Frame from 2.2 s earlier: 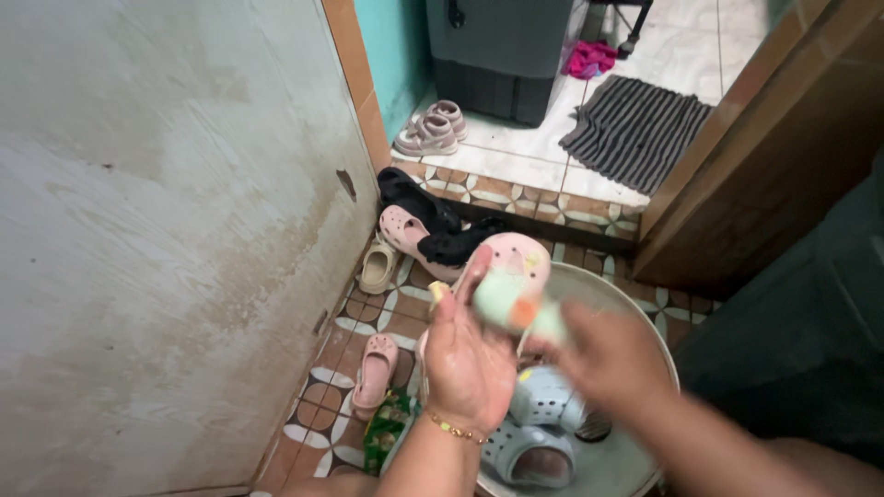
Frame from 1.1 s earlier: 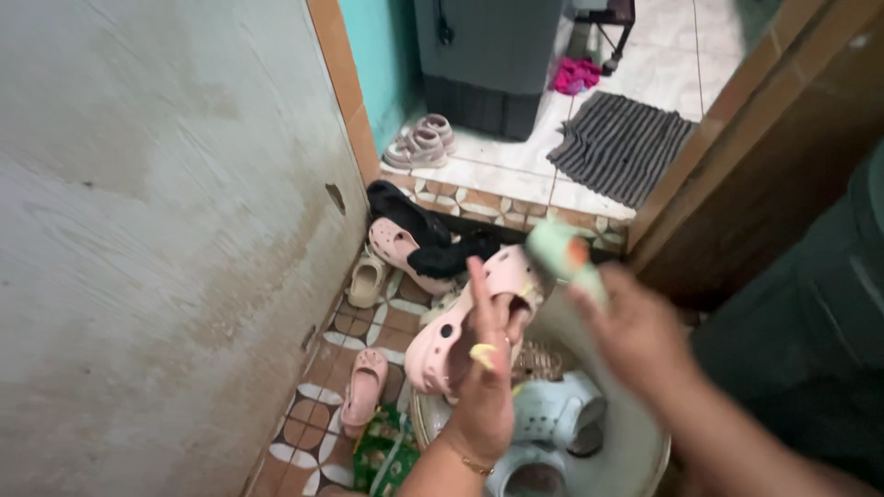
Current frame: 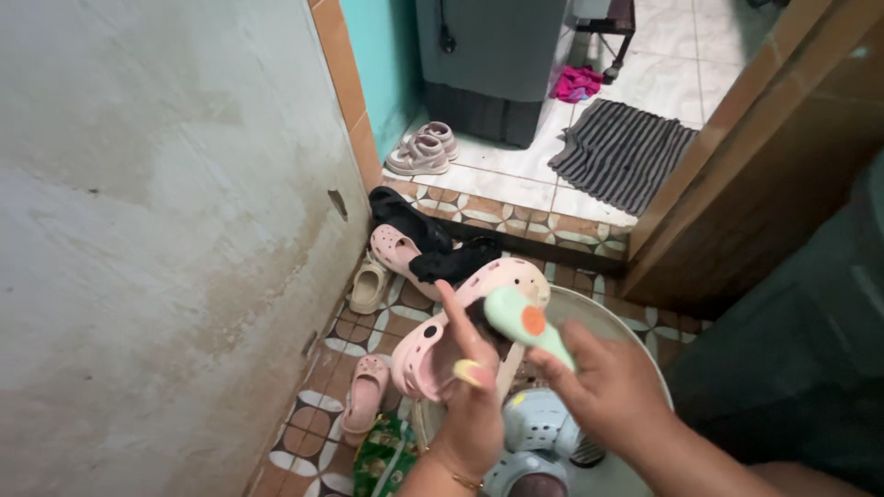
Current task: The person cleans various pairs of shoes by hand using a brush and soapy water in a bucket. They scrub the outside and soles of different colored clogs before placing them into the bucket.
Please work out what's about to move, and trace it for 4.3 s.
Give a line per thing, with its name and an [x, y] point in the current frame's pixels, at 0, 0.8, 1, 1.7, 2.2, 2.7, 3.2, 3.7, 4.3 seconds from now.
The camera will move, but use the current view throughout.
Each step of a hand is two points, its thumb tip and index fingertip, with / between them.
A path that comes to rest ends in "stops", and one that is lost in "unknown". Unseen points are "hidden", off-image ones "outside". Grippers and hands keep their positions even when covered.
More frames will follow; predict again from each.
pink clog with charms: [463, 320] [456, 308] [457, 294] [455, 327] [453, 324] [473, 345] [472, 305] [587, 433] [567, 447]
mint green scrub brush: [528, 324] [563, 263] [524, 304] [517, 333] [523, 314] [514, 319] [559, 272] [628, 224] [663, 200]
left hand: [489, 369]/[449, 280] [406, 344]/[421, 270] [381, 329]/[419, 268] [406, 298]/[448, 297] [436, 315]/[456, 288] [449, 295]/[469, 293] [465, 309]/[468, 293] [582, 493]/[568, 443] [614, 445]/[597, 430]
right hand: [540, 348]/[560, 323] [559, 293]/[580, 302] [525, 348]/[550, 340] [545, 350]/[549, 339] [536, 346]/[543, 353] [532, 341]/[536, 363] [567, 307]/[574, 319] [645, 260]/[637, 284] [684, 243]/[672, 275]

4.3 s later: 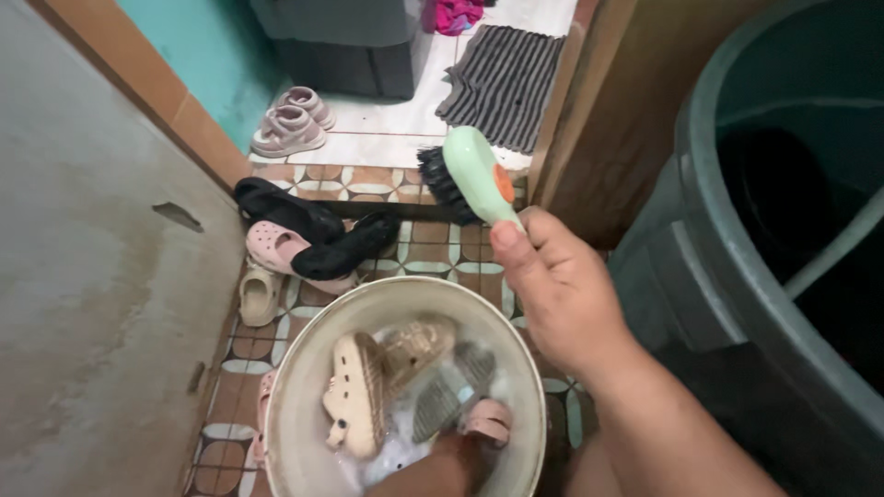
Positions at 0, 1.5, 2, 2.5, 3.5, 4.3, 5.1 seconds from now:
pink clog with charms: [488, 425] [279, 382] [293, 370] [277, 355] [219, 346] [205, 348] [288, 377]
mint green scrub brush: [477, 179] [415, 267] [390, 287] [409, 287] [399, 381] [421, 324] [410, 273]
left hand: [532, 416]/[518, 401] [330, 399]/[357, 320] [377, 433]/[386, 334] [404, 425]/[338, 312] [325, 410]/[272, 308] [313, 386]/[267, 294] [408, 455]/[347, 316]
right hand: [501, 234]/[503, 268] [430, 301]/[450, 305] [404, 344]/[418, 331] [446, 296]/[451, 318] [419, 396]/[415, 391] [436, 358]/[429, 337] [416, 302]/[439, 291]

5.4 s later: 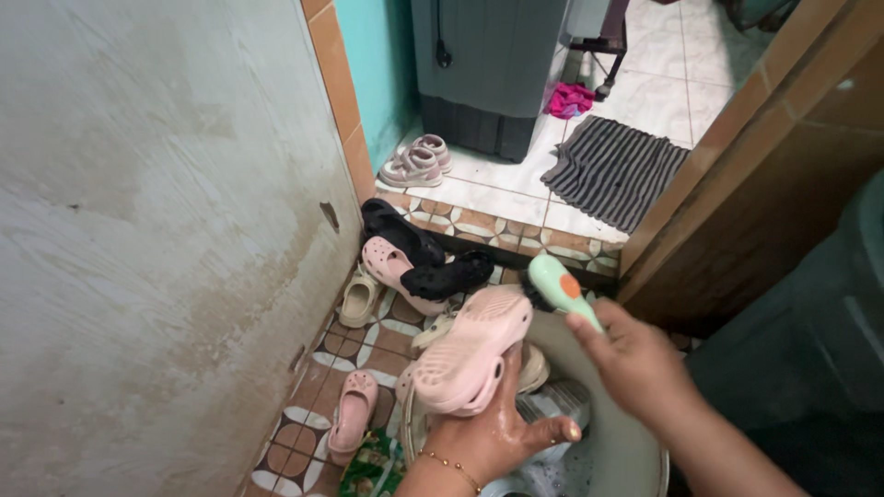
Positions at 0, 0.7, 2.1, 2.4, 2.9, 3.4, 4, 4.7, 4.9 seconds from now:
pink clog with charms: [472, 349] [461, 340] [484, 343] [509, 332] [515, 365] [512, 360] [498, 351] [503, 368] [511, 369]
mint green scrub brush: [561, 290] [575, 285] [539, 341] [522, 399] [568, 300] [516, 371] [547, 315] [560, 318] [555, 326]
left hand: [576, 438]/[507, 324] [571, 417]/[497, 316] [465, 327]/[485, 311] [495, 357]/[507, 350] [493, 372]/[501, 365] [492, 374]/[504, 384] [471, 369]/[467, 334] [516, 399]/[498, 357] [503, 387]/[495, 367]
right hand: [564, 317]/[574, 327] [579, 314]/[589, 320] [555, 380]/[525, 341] [540, 402]/[544, 397] [586, 318]/[584, 332] [540, 370]/[537, 372] [570, 330]/[581, 354] [566, 336]/[582, 334] [579, 334]/[589, 354]

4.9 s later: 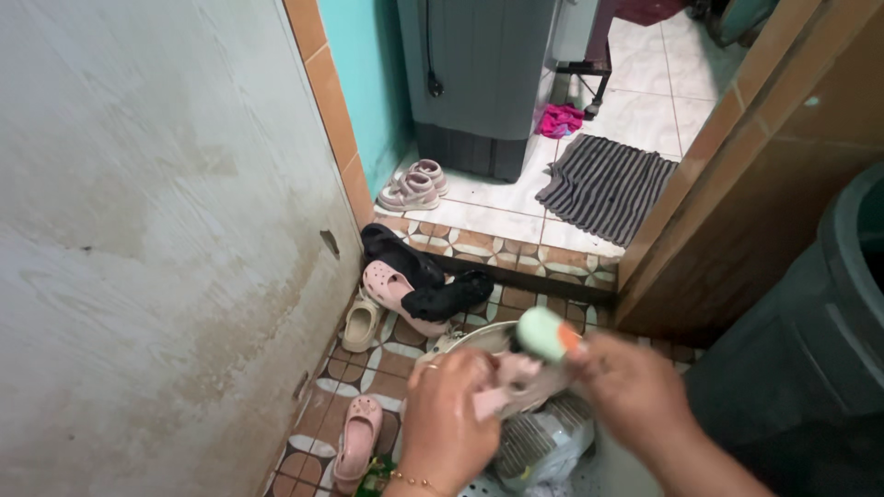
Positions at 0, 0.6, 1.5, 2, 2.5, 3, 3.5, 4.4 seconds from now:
pink clog with charms: [508, 384] [492, 360] [431, 350] [472, 371] [501, 390] [507, 398] [503, 400] [490, 392]
mint green scrub brush: [551, 338] [581, 338] [527, 368] [525, 364] [519, 367] [550, 326] [539, 340] [526, 355]
left hand: [501, 402]/[492, 382] [485, 375]/[497, 358] [395, 335]/[434, 321] [443, 340]/[458, 327] [472, 352]/[477, 334] [491, 363]/[485, 383] [485, 361]/[477, 357] [456, 359]/[459, 339]
right hand: [574, 346]/[585, 365] [599, 350]/[577, 368] [556, 376]/[553, 401] [538, 375]/[562, 390] [540, 364]/[557, 360] [551, 348]/[572, 365] [548, 349]/[568, 353] [528, 375]/[552, 379]

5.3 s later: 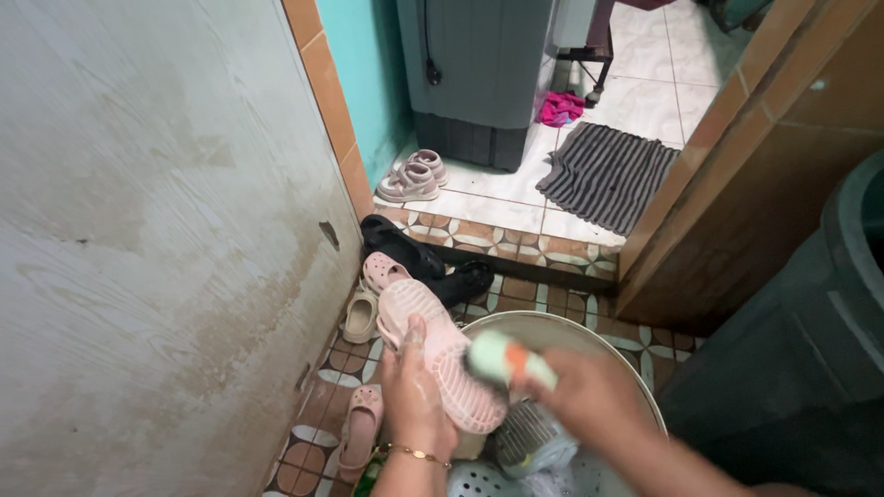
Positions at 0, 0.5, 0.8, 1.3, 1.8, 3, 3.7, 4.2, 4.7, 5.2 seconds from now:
pink clog with charms: [442, 356] [421, 356] [409, 353] [403, 355] [417, 349] [483, 391] [490, 390] [489, 390] [499, 391] [486, 345]
mint green scrub brush: [508, 362] [508, 378] [513, 352] [487, 425] [511, 354] [516, 358] [533, 339] [533, 354] [555, 345] [560, 332]
left hand: [412, 324]/[416, 315] [375, 326]/[403, 317] [354, 332]/[392, 319] [347, 338]/[395, 319] [366, 327]/[390, 317] [459, 330]/[474, 327] [463, 328]/[479, 319] [459, 325]/[489, 313] [508, 362]/[506, 319] [499, 386]/[516, 353]
right hand: [512, 392]/[534, 384] [511, 404]/[533, 391] [517, 386]/[543, 384] [498, 435]/[522, 400] [511, 387]/[540, 375] [519, 388]/[535, 382] [534, 369]/[546, 362] [530, 384]/[555, 375] [556, 368]/[578, 357] [561, 350]/[581, 342]

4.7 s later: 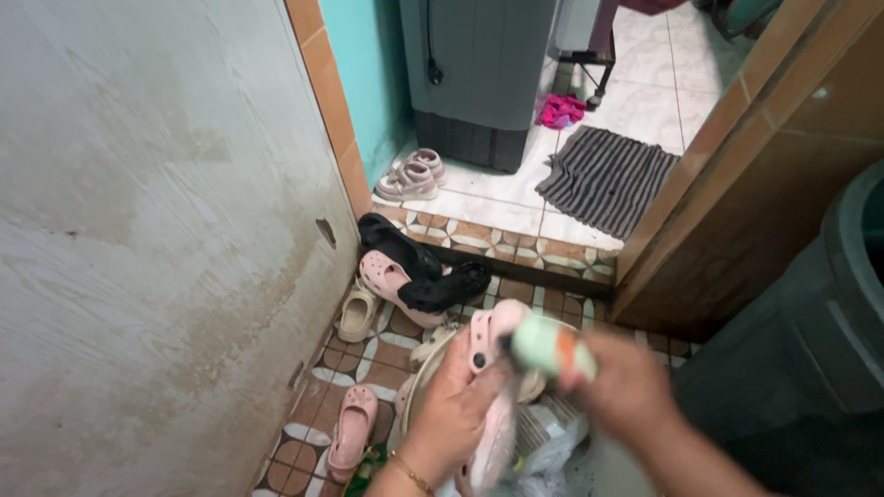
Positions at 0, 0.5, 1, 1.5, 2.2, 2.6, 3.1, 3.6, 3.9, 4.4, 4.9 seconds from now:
pink clog with charms: [493, 393] [481, 346] [529, 335] [454, 375] [461, 396] [484, 412] [501, 383] [495, 405] [504, 392] [442, 347] [470, 367]
mint green scrub brush: [550, 348] [555, 335] [573, 297] [550, 336] [546, 333] [514, 390] [515, 356] [504, 358] [514, 354] [495, 371] [496, 354]
left hand: [503, 365]/[501, 320] [494, 388]/[511, 355] [512, 386]/[515, 351] [381, 333]/[447, 316] [397, 319]/[443, 317] [466, 344]/[468, 313] [491, 342]/[458, 299] [447, 318]/[484, 309] [482, 339]/[458, 298] [421, 320]/[411, 284] [414, 314]/[461, 302]
right hand: [550, 371]/[573, 360] [556, 353]/[577, 345] [571, 331]/[542, 361] [571, 340]/[534, 378] [572, 344]/[551, 375] [532, 415]/[532, 401] [517, 376]/[517, 380] [526, 383]/[532, 362] [516, 372]/[524, 392] [520, 373]/[522, 411] [518, 364]/[537, 380]

